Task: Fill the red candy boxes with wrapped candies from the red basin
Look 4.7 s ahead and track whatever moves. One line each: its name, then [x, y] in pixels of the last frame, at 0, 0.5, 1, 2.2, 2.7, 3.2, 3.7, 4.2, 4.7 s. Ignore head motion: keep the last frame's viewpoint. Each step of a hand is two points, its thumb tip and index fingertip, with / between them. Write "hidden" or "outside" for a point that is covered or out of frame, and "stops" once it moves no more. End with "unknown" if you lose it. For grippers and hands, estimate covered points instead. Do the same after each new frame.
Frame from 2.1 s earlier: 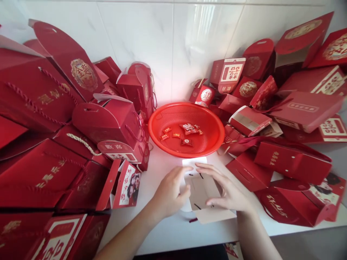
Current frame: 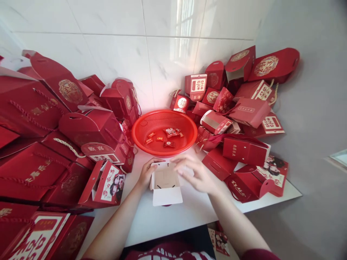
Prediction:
red candy packet with round white label: [169, 144] [169, 144] hidden [168, 147] [164, 148] [174, 168] [167, 150] [166, 154] [166, 153]
left hand: [158, 165]/[162, 164] [160, 165]/[164, 163] [150, 161]/[151, 162] [161, 137]/[162, 143] [155, 135]/[158, 143] [170, 153]/[169, 158] [157, 139]/[157, 151] [154, 134]/[154, 148] [154, 134]/[150, 148]

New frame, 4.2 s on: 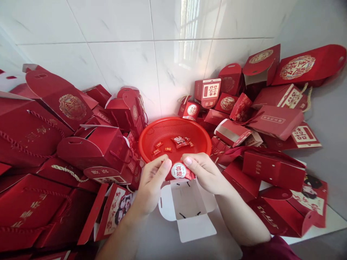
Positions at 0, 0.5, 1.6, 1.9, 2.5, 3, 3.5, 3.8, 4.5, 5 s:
red candy packet with round white label: [179, 170] [179, 169] [186, 194] [187, 197] stops
white and red patterned candy packet: [179, 142] [179, 142] [179, 142] [179, 142] [180, 144] [177, 155] stops
left hand: [171, 160]/[171, 176] [170, 158]/[166, 175] [177, 162]/[177, 161] [178, 161]/[175, 165] [174, 162]/[171, 167] [175, 158]/[171, 163] stops
right hand: [184, 159]/[192, 177] [181, 159]/[190, 178] [193, 187]/[190, 192] [198, 149]/[193, 152] [175, 143]/[175, 140] [171, 142]/[172, 140] [272, 173]/[264, 158] [331, 176]/[316, 169] [302, 155]/[303, 158] [299, 154]/[300, 158]

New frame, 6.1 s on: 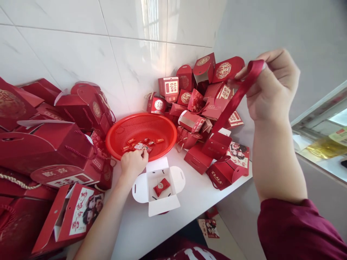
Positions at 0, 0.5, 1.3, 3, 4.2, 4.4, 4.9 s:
orange-red candy with gold lettering: [159, 141] [159, 141] [159, 141] hidden [138, 152] [135, 157] [136, 161]
dark red satin ribbon: [234, 100] [184, 140] [180, 152] [180, 152] hidden hidden hidden
dark red box with rounded flaps: [225, 173] [225, 173] [223, 176] [203, 169] stops
left hand: [145, 151]/[142, 156] [145, 151]/[142, 156] [146, 151]/[142, 157] [142, 154]/[142, 160] [131, 151]/[138, 161] [128, 151]/[136, 165] [128, 154]/[130, 168]
right hand: [252, 64]/[252, 67] [194, 121]/[189, 123] [232, 183]/[232, 171] unknown

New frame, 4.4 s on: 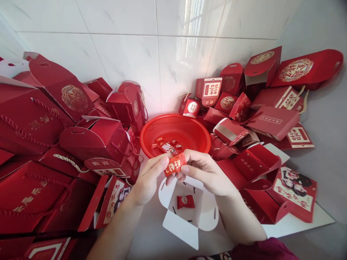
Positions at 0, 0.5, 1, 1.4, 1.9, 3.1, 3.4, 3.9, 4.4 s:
orange-red candy with gold lettering: [175, 165] [176, 171] [181, 175] [178, 173] [172, 153] [173, 158] [177, 170] [180, 174] [178, 181]
left hand: [169, 158]/[175, 176] [169, 163]/[168, 177] [176, 166]/[169, 177] [183, 178]/[174, 185] [176, 157]/[177, 158] [175, 161]/[177, 168] [179, 172]/[177, 183] [176, 165]/[169, 180] [179, 167]/[169, 186]
right hand: [181, 168]/[182, 174] [182, 175]/[183, 180] [180, 177]/[186, 187] [180, 177]/[191, 185] [178, 164]/[181, 175] [180, 165]/[178, 170] [180, 174]/[182, 182] [181, 182]/[184, 195] [179, 183]/[185, 193]

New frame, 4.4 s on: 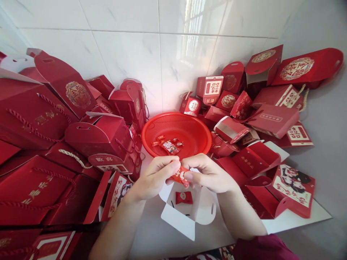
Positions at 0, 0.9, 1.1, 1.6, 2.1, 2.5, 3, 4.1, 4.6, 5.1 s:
orange-red candy with gold lettering: [181, 176] [178, 154] [178, 156] [179, 161] [182, 160] [182, 162] [181, 161] [185, 164] [185, 165] [182, 164]
left hand: [182, 161]/[172, 180] [184, 160]/[186, 164] [182, 161]/[184, 167] [182, 166]/[185, 171] [185, 163]/[189, 168] [184, 164]/[185, 173] [181, 165]/[182, 172] [185, 167]/[187, 175] [184, 165]/[189, 173] [179, 162]/[179, 175]
right hand: [182, 176]/[188, 187] [185, 163]/[186, 173] [184, 166]/[186, 175] [180, 167]/[185, 176] [183, 164]/[183, 176] [182, 165]/[183, 174] [182, 165]/[184, 174] [183, 166]/[186, 177] [186, 165]/[181, 177] [181, 165]/[181, 178]

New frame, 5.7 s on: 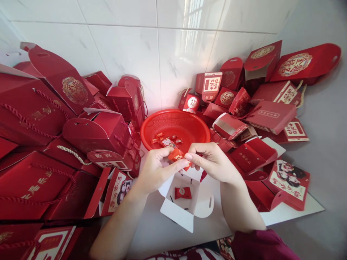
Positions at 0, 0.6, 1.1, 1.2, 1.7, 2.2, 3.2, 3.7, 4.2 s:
orange-red candy with gold lettering: [179, 159] [183, 157] [181, 158] [180, 158] [180, 159] [184, 160] [184, 197] stops
left hand: [189, 164]/[184, 166] [178, 150]/[189, 161] [184, 159]/[186, 164] [183, 159]/[185, 164] [182, 160]/[184, 167] [178, 162]/[185, 167] [174, 155]/[175, 158] [181, 162]/[167, 161] [182, 160]/[167, 161]
right hand: [186, 156]/[193, 166] [189, 158]/[195, 164] [187, 157]/[192, 163] [186, 158]/[191, 163] [186, 158]/[191, 163] [190, 161]/[194, 167] [196, 146]/[192, 149] [168, 139]/[169, 137] [162, 138]/[162, 135]

